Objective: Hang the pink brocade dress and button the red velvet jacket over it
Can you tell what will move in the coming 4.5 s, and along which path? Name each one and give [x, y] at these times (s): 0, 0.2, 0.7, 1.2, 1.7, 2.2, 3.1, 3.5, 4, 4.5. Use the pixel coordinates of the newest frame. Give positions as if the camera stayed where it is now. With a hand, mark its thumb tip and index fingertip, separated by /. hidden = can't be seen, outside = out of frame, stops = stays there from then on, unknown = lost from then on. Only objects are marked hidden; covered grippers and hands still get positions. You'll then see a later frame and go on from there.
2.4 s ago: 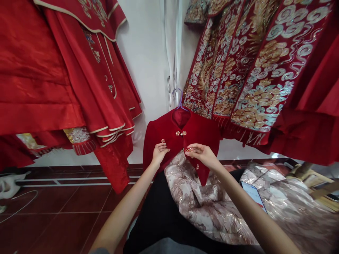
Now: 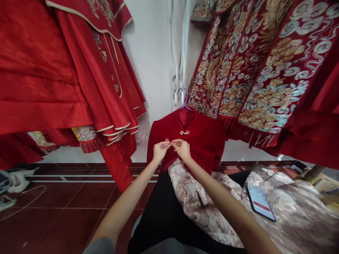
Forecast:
left hand: [171, 145]/[170, 143] [171, 145]/[170, 143] [171, 146]/[170, 143] [171, 144]/[170, 142] [171, 149]/[171, 148] [169, 162]/[168, 160] [173, 165]/[171, 162] stops
right hand: [172, 143]/[172, 142] [172, 143]/[172, 142] [172, 142]/[172, 142] [175, 150]/[173, 144] [189, 160]/[189, 158] [184, 165]/[184, 163] [173, 159]/[173, 157] stops

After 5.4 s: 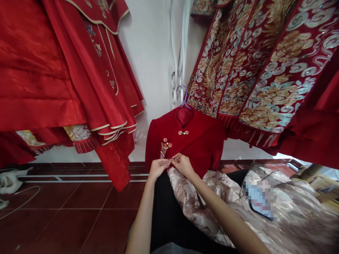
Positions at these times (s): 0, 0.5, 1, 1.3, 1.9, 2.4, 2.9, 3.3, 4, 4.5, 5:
red velvet jacket: [186, 141] [186, 142] [187, 141] [187, 141] [188, 140] [189, 141] [189, 142] [193, 143] stops
left hand: [171, 164]/[169, 161] [171, 164]/[170, 162] [172, 165]/[170, 162] [173, 163]/[169, 162] [169, 147]/[168, 147] [167, 141]/[168, 141] [170, 143]/[169, 142] [184, 136]/[184, 132] [188, 136]/[188, 135] [186, 135]/[187, 134] [188, 133]/[188, 133]
right hand: [171, 160]/[172, 159] [173, 162]/[173, 160] [178, 160]/[178, 158] [177, 163]/[175, 159] [187, 157]/[184, 153] [206, 145]/[201, 140] [206, 146]/[202, 141] [208, 145]/[204, 141] [198, 146]/[194, 143] [198, 146]/[195, 143] [202, 144]/[200, 140]

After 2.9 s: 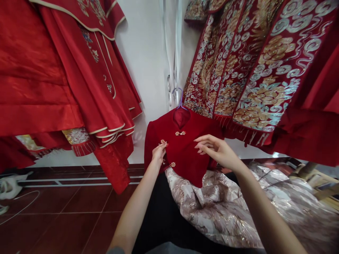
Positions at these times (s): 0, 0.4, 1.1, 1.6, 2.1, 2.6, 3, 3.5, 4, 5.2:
red velvet jacket: [184, 143] [186, 144] [186, 144] [184, 145] [187, 145] [198, 145] [184, 122] [184, 124] [208, 178] [208, 178]
pink brocade dress: [211, 205] [211, 205] [211, 205] [211, 205] [211, 205] [211, 205] [211, 205] [211, 205] [200, 187] [200, 192]
left hand: [167, 144]/[166, 143] [180, 137]/[180, 134] [185, 137]/[184, 136] [183, 136]/[183, 135] [184, 134]/[185, 134] [169, 134]/[170, 136] [157, 126]/[158, 126] [157, 119]/[154, 120] [155, 121]/[154, 121] [161, 126]/[162, 131]
right hand: [200, 146]/[196, 142] [202, 145]/[198, 142] [193, 146]/[190, 144] [193, 146]/[190, 144] [197, 144]/[196, 141] [185, 129]/[196, 125] [206, 126]/[207, 120] [209, 129]/[212, 125] [208, 123]/[210, 122] [229, 137]/[228, 136]

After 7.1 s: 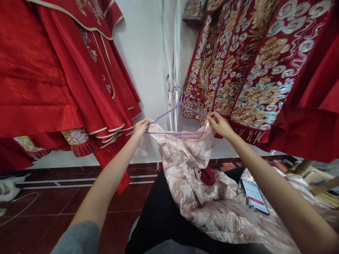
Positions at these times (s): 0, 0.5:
left hand: [149, 119]/[150, 120] [142, 131]/[143, 130]

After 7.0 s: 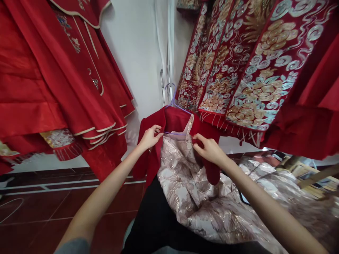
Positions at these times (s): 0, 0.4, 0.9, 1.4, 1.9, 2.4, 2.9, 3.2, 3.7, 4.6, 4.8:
red velvet jacket: [177, 123] [178, 123] [182, 128] [178, 145] stops
left hand: [164, 134]/[163, 130] [161, 133]/[161, 129] [164, 135]/[164, 131] [171, 137]/[167, 134] [172, 139]/[174, 136] [175, 136]/[175, 136] [175, 135]/[175, 137] [178, 135]/[175, 136] [177, 135]/[175, 137] [176, 134]/[177, 136] [178, 133]/[178, 132]
right hand: [195, 145]/[194, 142] [215, 103]/[214, 111] [184, 144]/[186, 143] [177, 138]/[176, 130] [176, 135]/[171, 129] [177, 134]/[175, 124] [177, 135]/[175, 120] [177, 134]/[176, 121] [177, 135]/[175, 120] [177, 133]/[177, 116] [178, 131]/[181, 117]

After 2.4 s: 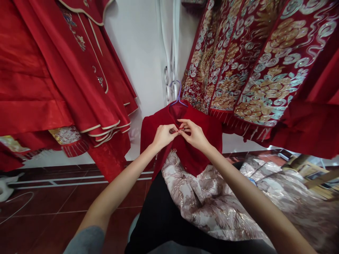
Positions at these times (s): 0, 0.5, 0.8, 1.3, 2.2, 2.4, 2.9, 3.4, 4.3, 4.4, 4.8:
right hand: [181, 132]/[179, 121] [181, 132]/[179, 118] [181, 132]/[180, 118] [181, 132]/[179, 117] [181, 130]/[181, 113] [182, 129]/[185, 114] [184, 130]/[183, 126] [184, 129]/[183, 127] [182, 128]/[182, 125] stops

